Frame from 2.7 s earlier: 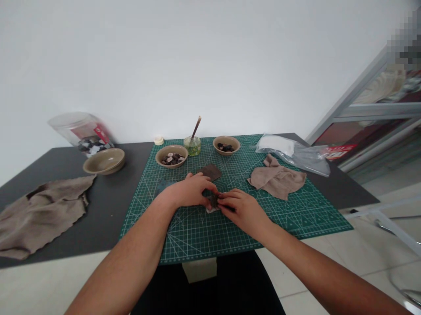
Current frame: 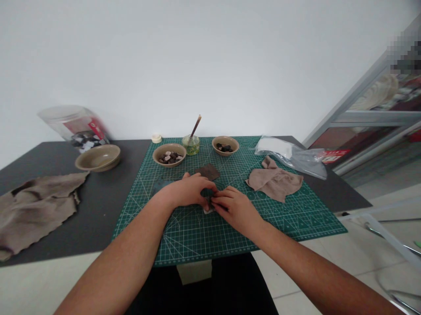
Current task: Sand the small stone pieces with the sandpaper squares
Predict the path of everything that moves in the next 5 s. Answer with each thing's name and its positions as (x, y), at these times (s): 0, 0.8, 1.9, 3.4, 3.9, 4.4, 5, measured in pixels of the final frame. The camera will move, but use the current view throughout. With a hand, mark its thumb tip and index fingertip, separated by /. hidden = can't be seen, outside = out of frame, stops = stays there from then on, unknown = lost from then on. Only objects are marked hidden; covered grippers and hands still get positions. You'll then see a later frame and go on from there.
small dark stone piece: (210, 199) (212, 201) (205, 177) (189, 151) stops
dark gray sandpaper square: (210, 208) (212, 208) (211, 206) (222, 206) (232, 199) (231, 184) (237, 173)
left hand: (211, 207)/(216, 197) (210, 207)/(218, 196) (208, 182)/(209, 179) (193, 152)/(189, 149) stops
right hand: (215, 207)/(210, 207) (214, 207)/(210, 206) (216, 209)/(210, 198) (217, 209)/(221, 208) (226, 201)/(229, 202) (234, 191)/(231, 186) (239, 177)/(234, 171)

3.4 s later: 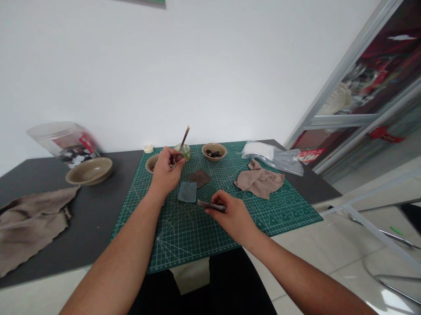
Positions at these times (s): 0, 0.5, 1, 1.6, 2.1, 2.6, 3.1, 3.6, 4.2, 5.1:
small dark stone piece: (179, 158) (178, 157) (180, 156) (178, 157) (168, 152) (165, 152) (181, 163) (180, 164) (185, 163) (187, 164)
dark gray sandpaper square: (211, 206) (220, 199) (220, 186) (224, 176) (228, 178) (231, 179) (231, 179) hidden hidden hidden
blue-backed whitish sandpaper square: (187, 192) (187, 192) (187, 192) (187, 192) (187, 192) (186, 184) (196, 159) (195, 159) (198, 161) (198, 157)
left hand: (183, 159)/(179, 157) (182, 158)/(178, 157) (183, 158)/(179, 157) (183, 158)/(178, 156) (172, 154)/(170, 150) (169, 153)/(168, 148) (182, 168)/(188, 164) (181, 163)/(185, 165) (189, 164)/(185, 161) (188, 166)/(189, 163)
right hand: (208, 210)/(211, 209) (215, 201)/(218, 202) (223, 192)/(220, 188) (227, 179)/(222, 174) (207, 184)/(205, 169) (186, 196)/(185, 191) (200, 158)/(202, 159) (202, 156)/(203, 158) (196, 161)/(199, 162) (193, 161)/(192, 160)

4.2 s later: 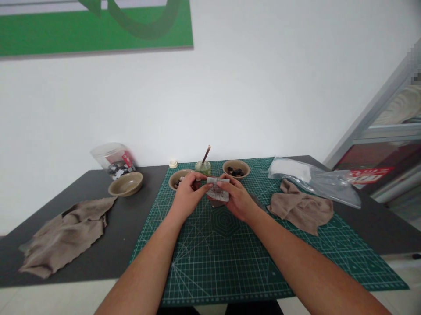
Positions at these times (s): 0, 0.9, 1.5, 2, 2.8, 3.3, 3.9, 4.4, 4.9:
small dark stone piece: (205, 182) (208, 183) (211, 185) (211, 187) (210, 182) (211, 182) (211, 185) stops
left hand: (210, 184)/(206, 180) (208, 186)/(210, 182) (210, 189)/(213, 186) (210, 190)/(214, 187) (213, 187)/(210, 180) (211, 186)/(210, 181) (210, 189)/(210, 185) stops

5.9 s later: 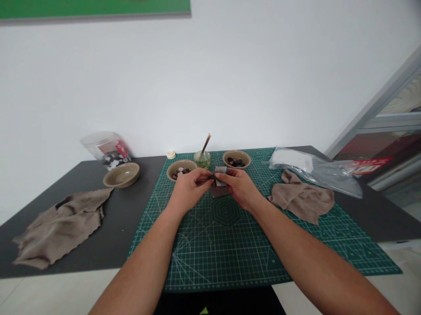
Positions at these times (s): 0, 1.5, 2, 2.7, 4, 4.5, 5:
small dark stone piece: (212, 177) (215, 176) (208, 169) (210, 173) (205, 175) (210, 175) (212, 174)
blue-backed whitish sandpaper square: (221, 177) (227, 172) (219, 171) (217, 169) (210, 176) (215, 178) (217, 178)
left hand: (212, 182)/(213, 177) (213, 179)/(212, 175) (208, 174)/(208, 168) (211, 177)/(207, 172) (210, 179)/(209, 174) stops
right hand: (216, 175)/(213, 175) (221, 169)/(221, 171) (218, 172)/(225, 166) (213, 180)/(218, 169) (213, 183)/(204, 173) (217, 182)/(206, 169) (217, 181)/(206, 168)

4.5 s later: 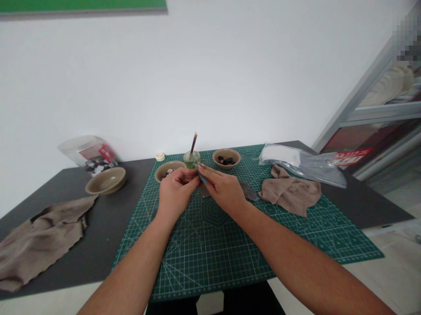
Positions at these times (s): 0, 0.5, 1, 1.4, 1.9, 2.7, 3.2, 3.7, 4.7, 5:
blue-backed whitish sandpaper square: (203, 177) (204, 177) (203, 177) (209, 176) (206, 175) (204, 177) (206, 173) (209, 170) (211, 167) (207, 168)
left hand: (200, 177)/(198, 176) (200, 177)/(198, 176) (200, 177)/(197, 174) (201, 176)/(196, 176) (201, 175)/(196, 176) (199, 176)/(197, 177) (198, 173)/(194, 173) (194, 169)/(191, 164) (203, 179)/(199, 170) (200, 178)/(198, 173)
right hand: (205, 181)/(193, 168) (205, 180)/(193, 168) (204, 180)/(194, 165) (204, 178)/(197, 165) (204, 178)/(197, 165) (206, 180)/(193, 166) (201, 178)/(194, 173) (210, 171)/(211, 167) (205, 172)/(207, 170) (202, 176)/(202, 177)

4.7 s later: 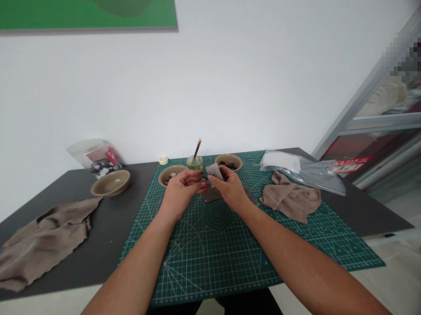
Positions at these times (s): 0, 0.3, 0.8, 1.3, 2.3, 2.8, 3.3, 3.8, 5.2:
small dark stone piece: (204, 179) (201, 178) (200, 177) (201, 177) (201, 178) (201, 175) (202, 177) (187, 169) (197, 181)
blue-backed whitish sandpaper square: (214, 172) (210, 173) (209, 174) (211, 172) (214, 174) (214, 173) (215, 176) (210, 200) (215, 215)
left hand: (207, 183)/(203, 175) (203, 183)/(202, 178) (203, 180)/(199, 177) (203, 180)/(198, 179) (206, 183)/(203, 174) (203, 178)/(203, 173) (204, 181)/(205, 178) (192, 170)/(184, 167) (201, 184)/(197, 181)
right hand: (209, 177)/(210, 175) (206, 180)/(205, 182) (206, 179)/(203, 182) (208, 178)/(206, 183) (208, 180)/(212, 178) (208, 178)/(209, 175) (209, 179)/(207, 176) (206, 199)/(207, 197) (214, 187)/(211, 182)

